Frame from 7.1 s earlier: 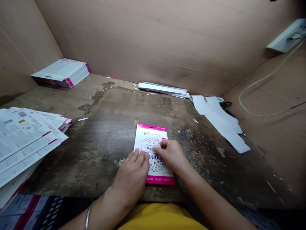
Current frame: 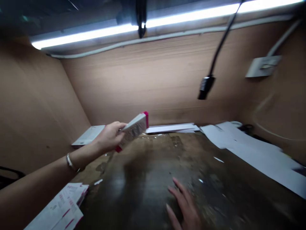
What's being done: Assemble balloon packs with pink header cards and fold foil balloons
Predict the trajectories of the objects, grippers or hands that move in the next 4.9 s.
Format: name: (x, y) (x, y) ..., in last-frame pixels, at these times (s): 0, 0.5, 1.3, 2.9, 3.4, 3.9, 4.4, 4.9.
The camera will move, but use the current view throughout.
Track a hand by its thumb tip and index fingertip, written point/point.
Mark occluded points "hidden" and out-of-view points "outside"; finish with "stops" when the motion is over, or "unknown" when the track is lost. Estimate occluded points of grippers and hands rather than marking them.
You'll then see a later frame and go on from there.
stack of pink and white balloon cards: (132, 130) outside (180, 224) hidden hidden (172, 195) outside outside
white paper strip: hidden hidden hidden (176, 127) (174, 127) (177, 127) (205, 205) (205, 218)
left hand: (122, 133)/(128, 127) (181, 217)/(190, 211) outside/(162, 214) (160, 131)/(158, 129) (158, 131)/(157, 129) (167, 131)/(165, 131) (179, 206)/(170, 180) (171, 211)/(169, 213)

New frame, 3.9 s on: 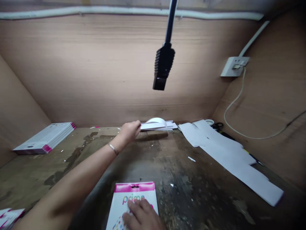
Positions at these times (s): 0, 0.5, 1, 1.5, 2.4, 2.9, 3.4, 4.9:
stack of pink and white balloon cards: (133, 212) outside outside outside outside outside outside outside
white paper strip: (153, 125) outside outside outside outside outside outside outside
left hand: (141, 130)/(140, 130) outside/(122, 202) outside outside outside outside/(108, 215) outside/(126, 219) outside
right hand: (130, 224)/(127, 210) (166, 225)/outside outside (133, 228)/outside outside outside outside/(156, 212) outside

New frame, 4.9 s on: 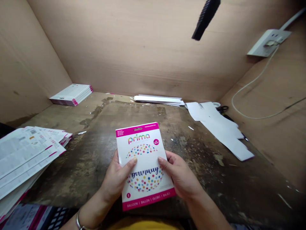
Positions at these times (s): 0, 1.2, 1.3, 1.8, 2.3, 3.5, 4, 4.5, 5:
white paper strip: (146, 162) (141, 157) (142, 157) (143, 159) (138, 158) (143, 158) (142, 161) (138, 160) (137, 159)
left hand: (137, 158)/(129, 146) (125, 155)/(126, 152) (128, 157)/(130, 156) (131, 159)/(132, 162) (132, 159)/(133, 159) (133, 159)/(135, 160) (138, 164)/(138, 167) (133, 163)/(126, 146) (127, 157)/(127, 160)
right hand: (158, 157)/(151, 152) (153, 159)/(150, 153) (151, 159)/(149, 154) (153, 173)/(151, 157) (130, 177)/(132, 157) (130, 191)/(131, 161) (141, 194)/(140, 165) stops

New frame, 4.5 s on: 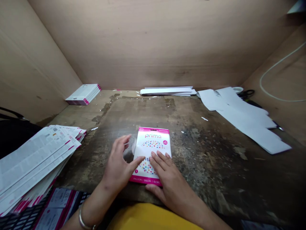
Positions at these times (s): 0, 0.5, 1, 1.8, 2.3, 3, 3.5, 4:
stack of pink and white balloon cards: (153, 156) (153, 156) (153, 156) (152, 150) (153, 152) (153, 156) stops
white paper strip: (147, 153) (146, 152) (148, 154) (154, 154) (153, 154) (151, 155) (147, 152) (146, 153)
white barcode sticker: hidden hidden hidden hidden hidden (160, 157) (149, 150) (148, 152)
left hand: (141, 156)/(134, 140) (136, 150)/(137, 153) (142, 154)/(143, 156) (147, 169)/(150, 166) unknown
right hand: (150, 185)/(150, 158) (150, 185)/(150, 159) (150, 185)/(150, 158) (165, 174)/(161, 159) unknown

